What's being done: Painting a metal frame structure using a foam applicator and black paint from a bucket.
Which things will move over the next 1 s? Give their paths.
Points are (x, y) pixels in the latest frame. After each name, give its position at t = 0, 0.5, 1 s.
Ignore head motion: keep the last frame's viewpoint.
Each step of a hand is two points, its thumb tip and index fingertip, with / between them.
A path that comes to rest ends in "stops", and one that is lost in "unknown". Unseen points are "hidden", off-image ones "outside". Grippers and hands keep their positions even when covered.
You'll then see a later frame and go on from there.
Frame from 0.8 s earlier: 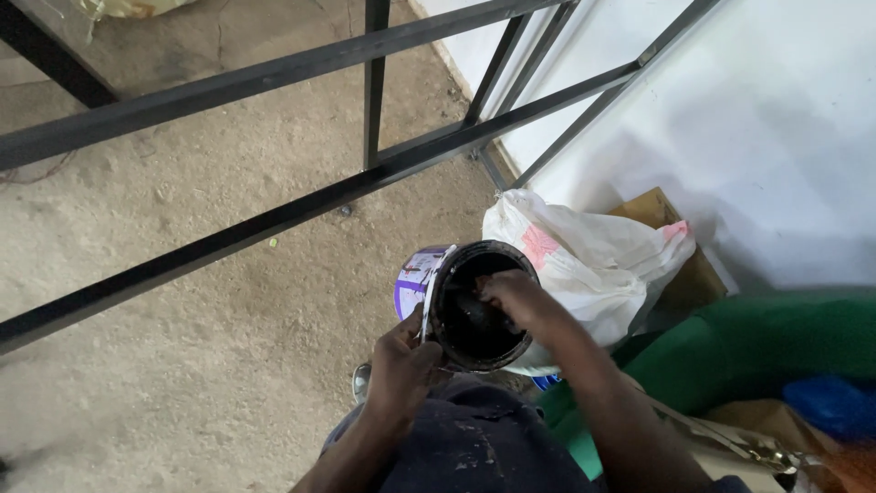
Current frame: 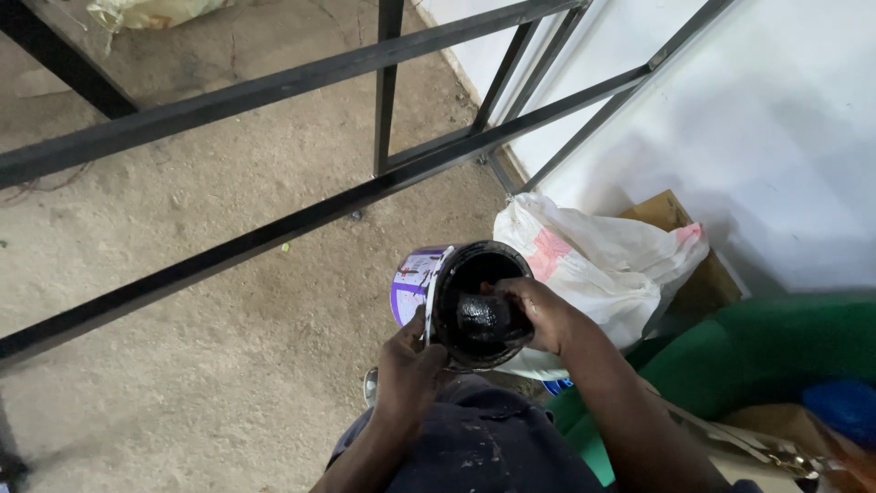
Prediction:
purple and white paint bucket: (463, 304) (450, 304) (438, 298)
paint-soaked foam applicator: (483, 315) (461, 308) hidden
left hand: (442, 352)/(455, 309) (422, 357)/(438, 313) (404, 337)/(410, 312)
right hand: (490, 290)/(478, 289) (470, 302)/(470, 303) (441, 311)/(432, 314)

